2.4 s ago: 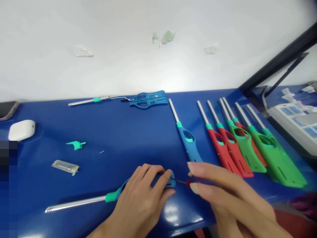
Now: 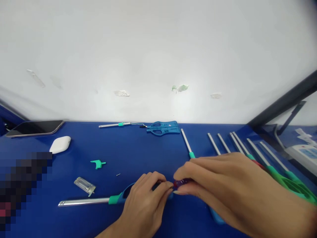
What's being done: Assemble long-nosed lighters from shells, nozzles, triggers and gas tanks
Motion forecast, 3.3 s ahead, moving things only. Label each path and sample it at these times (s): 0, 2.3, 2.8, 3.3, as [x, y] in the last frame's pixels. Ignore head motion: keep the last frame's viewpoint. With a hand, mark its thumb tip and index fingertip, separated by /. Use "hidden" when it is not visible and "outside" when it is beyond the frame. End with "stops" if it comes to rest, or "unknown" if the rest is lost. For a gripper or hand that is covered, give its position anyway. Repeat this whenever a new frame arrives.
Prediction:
right hand: [182, 189]/[186, 191] [185, 198]/[174, 195] unknown

